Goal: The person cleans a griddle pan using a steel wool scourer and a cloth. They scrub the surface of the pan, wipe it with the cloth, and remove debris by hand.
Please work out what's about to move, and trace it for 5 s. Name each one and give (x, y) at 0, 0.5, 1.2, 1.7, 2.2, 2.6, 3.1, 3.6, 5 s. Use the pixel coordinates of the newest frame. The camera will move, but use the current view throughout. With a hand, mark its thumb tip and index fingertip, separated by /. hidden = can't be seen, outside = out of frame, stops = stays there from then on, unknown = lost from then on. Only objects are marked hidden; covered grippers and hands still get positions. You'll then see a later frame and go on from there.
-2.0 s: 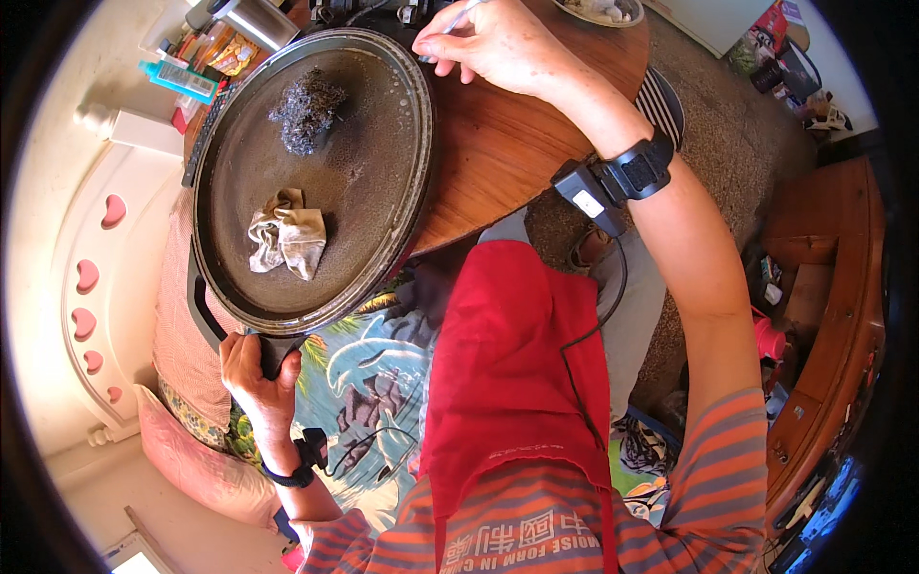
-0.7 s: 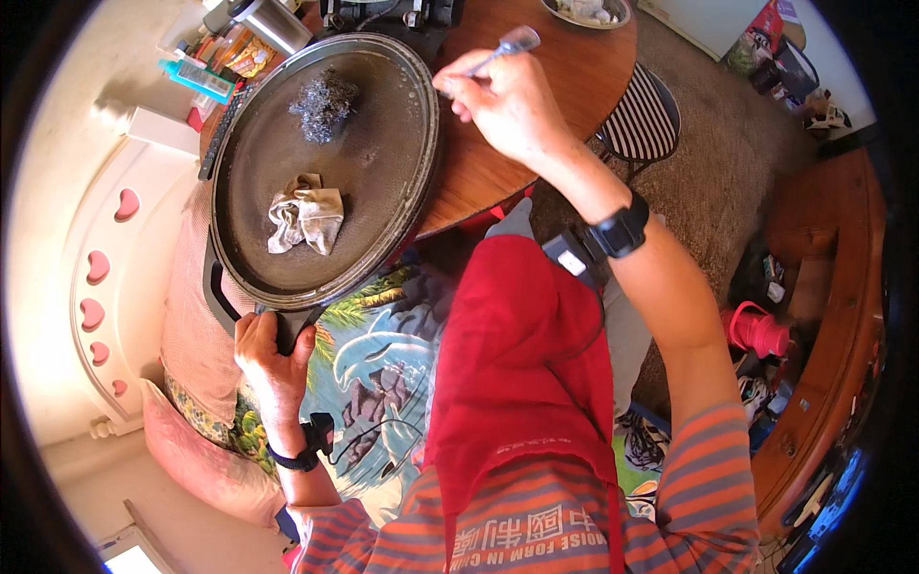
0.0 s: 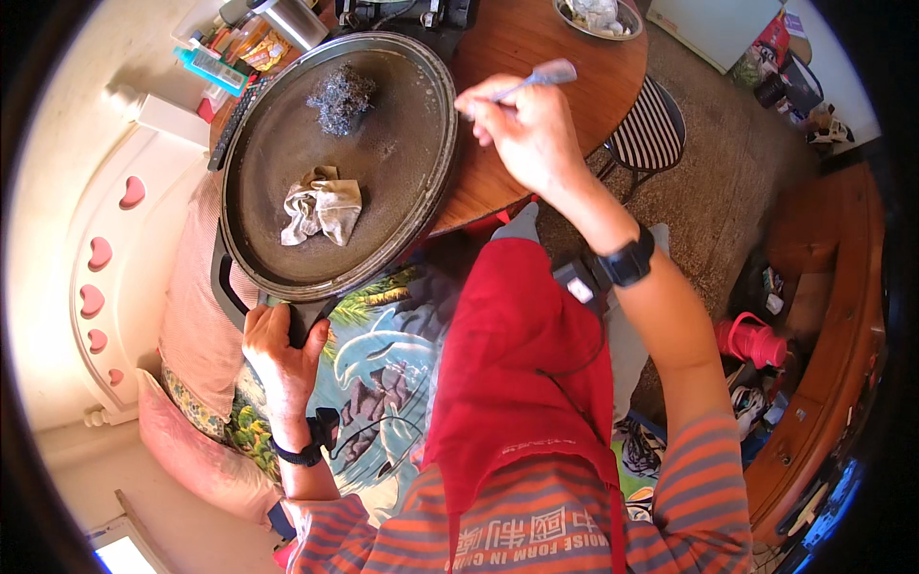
small metal spoon with a flat square tip: (514, 89) (512, 71) (523, 114) (523, 151) (432, 305) (502, 239) (579, 231) (559, 114) (451, 32)
left hand: (336, 316)/(289, 332) (339, 314)/(293, 329) (346, 312)/(310, 325) (349, 307)/(315, 320) (360, 304)/(323, 313) (356, 310)/(318, 303) (332, 316)/(305, 305) (273, 323)/(256, 304) (304, 311)/(273, 320)
right hand: (468, 100)/(459, 104) (465, 85)/(455, 93) (470, 113)/(462, 117) (465, 149)/(459, 147) (378, 269)/(367, 264) (490, 220)/(439, 229) (563, 214)/(521, 217) (515, 109)/(487, 113) (426, 51)/(428, 62)

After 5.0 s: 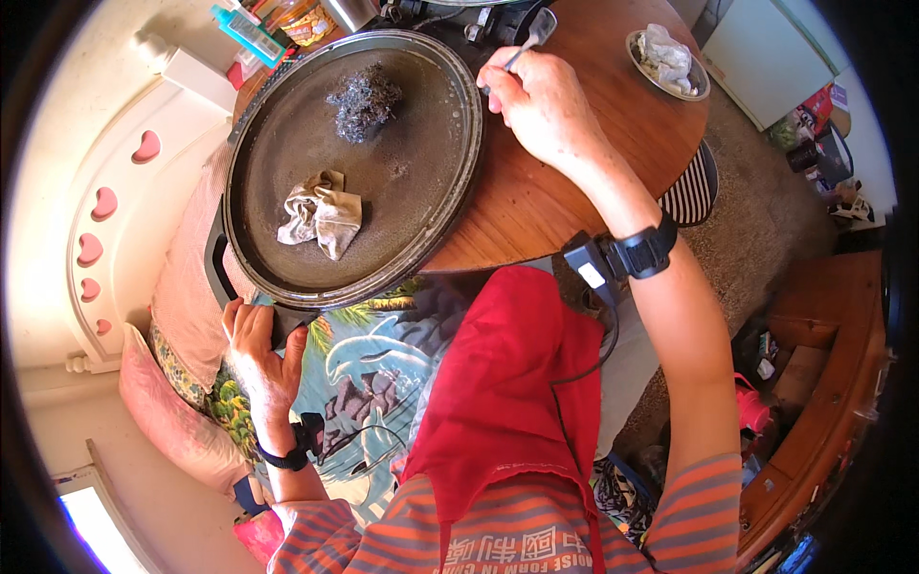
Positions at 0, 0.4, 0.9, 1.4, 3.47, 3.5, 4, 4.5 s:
small metal spoon with a flat square tip: (517, 55) (519, 58) (577, 165) (637, 202) (532, 227) (524, 238) (599, 255) (539, 71)
left hand: (309, 319)/(275, 321) (310, 317)/(277, 314) (310, 311)/(278, 312) (274, 303)/(260, 293) (392, 215)/(377, 151) (410, 218)/(398, 150) (505, 238)/(511, 250) (437, 243)/(430, 199)
right hand: (486, 69)/(485, 80) (487, 70)/(485, 80) (530, 163)/(502, 170) (615, 187)/(571, 183) (530, 243)/(556, 274) (521, 254)/(551, 280) (541, 263)/(529, 220) (500, 58)/(522, 75)

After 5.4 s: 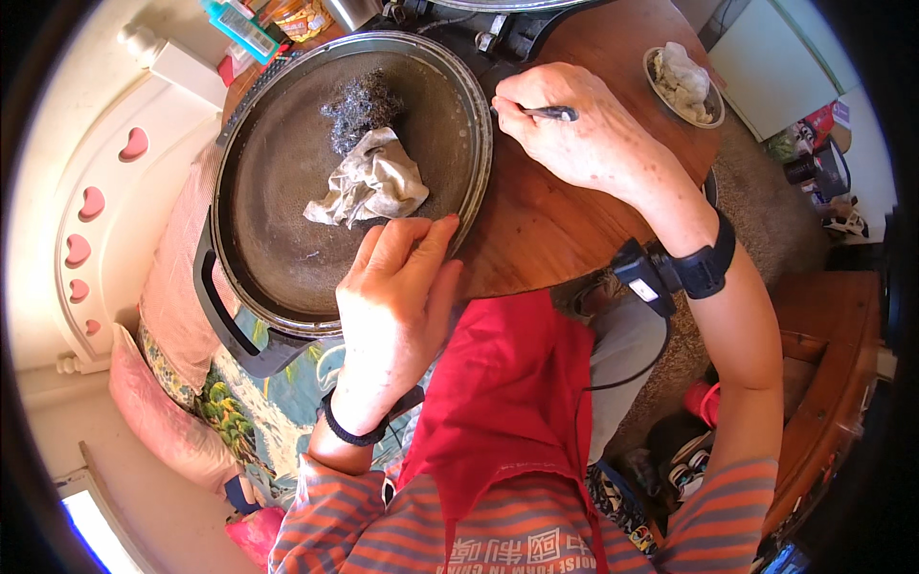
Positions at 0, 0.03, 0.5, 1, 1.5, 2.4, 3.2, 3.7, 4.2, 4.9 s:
small metal spoon with a flat square tip: (534, 112) (536, 107) (530, 101) (544, 117) (546, 133) (553, 156) (505, 67) (516, 65) (541, 95) (554, 146)
left hand: (442, 265)/(448, 223) (442, 264)/(448, 221) (440, 255)/(448, 216) (446, 245)/(452, 208) (447, 243)/(454, 209) (450, 245)/(458, 210) (439, 251)/(446, 215) (445, 256)/(452, 216) (447, 244)/(454, 210) (449, 242)/(453, 208)
right hand: (496, 98)/(521, 112) (498, 99)/(523, 114) (501, 113)/(533, 123) (504, 114)/(531, 124) (505, 138)/(524, 153) (508, 128)/(524, 143) (481, 62)/(499, 79) (480, 69)/(500, 78) (505, 96)/(524, 106) (504, 153)/(524, 165)

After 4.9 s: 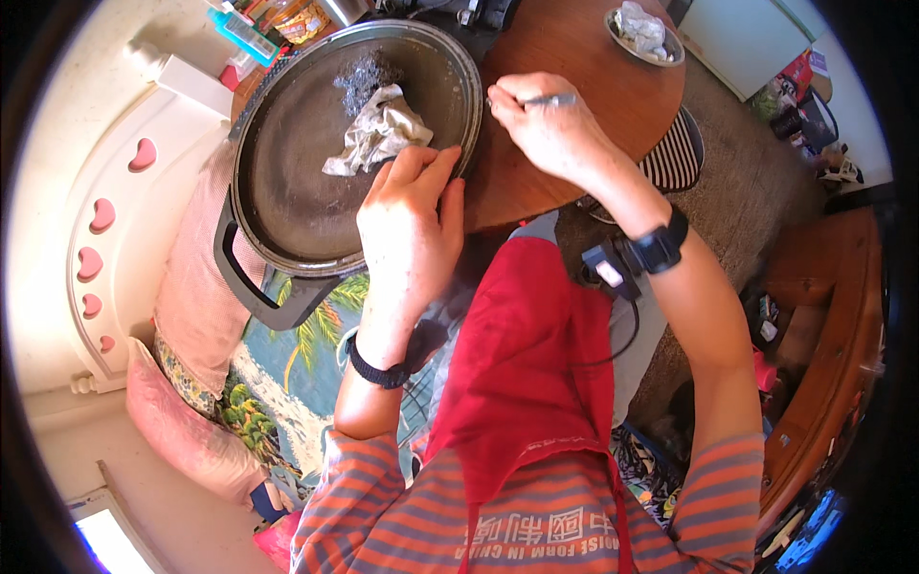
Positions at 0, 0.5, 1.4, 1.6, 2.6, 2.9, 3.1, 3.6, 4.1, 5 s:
small metal spoon with a flat square tip: (531, 100) (533, 126) (535, 134) (531, 90) (602, 204) (621, 212) (625, 230) (622, 230) (524, 107) (511, 204)
left hand: (452, 187)/(452, 156) (451, 186)/(458, 157) (454, 185)/(459, 156) (454, 181)/(459, 152) (416, 223)/(418, 189) (377, 244)/(380, 211) (368, 250)/(371, 214) (355, 220)/(361, 188) (350, 283)/(344, 247) (375, 264)/(371, 236)
right hand: (489, 111)/(508, 121) (491, 105)/(509, 116) (495, 100)/(515, 113) (493, 85)/(511, 99) (543, 154)/(537, 199) (572, 165)/(563, 203) (590, 185)/(578, 223) (589, 199)/(576, 222) (493, 97)/(507, 117) (472, 179)/(496, 193)

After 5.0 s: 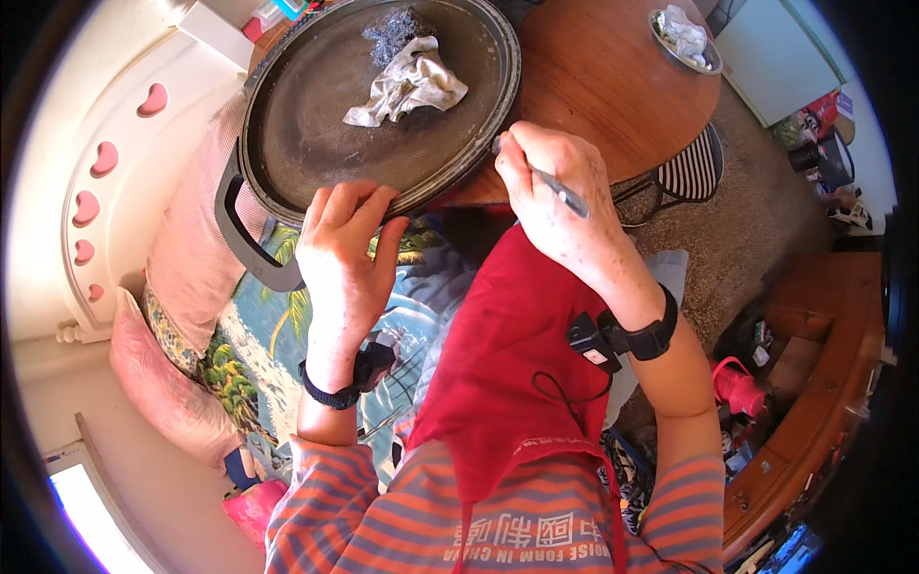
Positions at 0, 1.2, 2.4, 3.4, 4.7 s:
small metal spoon with a flat square tip: (538, 175) (596, 161) (566, 196) (590, 171) (586, 167)
left hand: (385, 223)/(384, 192) (367, 251)/(368, 205) (380, 257)/(388, 203) (386, 251)/(392, 198) (387, 250)/(393, 197)
right hand: (500, 143)/(524, 163) (547, 124)/(547, 156) (523, 155)/(547, 178) (536, 129)/(550, 155) (539, 126)/(558, 147)

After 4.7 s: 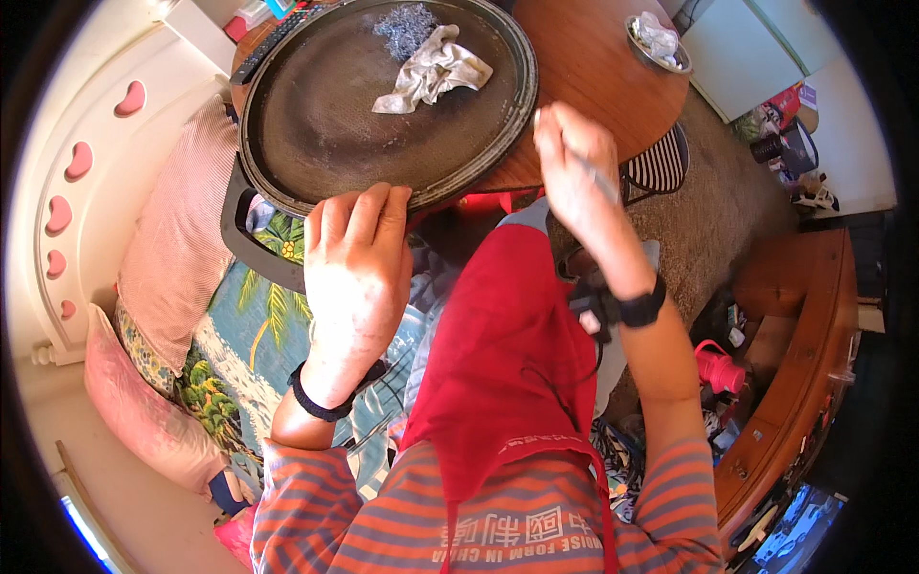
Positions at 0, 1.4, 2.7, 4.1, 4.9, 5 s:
small metal spoon with a flat square tip: (577, 158) (567, 205) (528, 216) (560, 192) (576, 167) (575, 162)
left hand: (389, 239)/(401, 183) (359, 257)/(364, 192) (357, 263)/(364, 196) (350, 266)/(358, 195) stops
right hand: (535, 120)/(551, 140) (512, 178)/(502, 216) (460, 215)/(457, 232) (491, 180)/(486, 209) (516, 149)/(511, 178) (518, 147)/(513, 177)

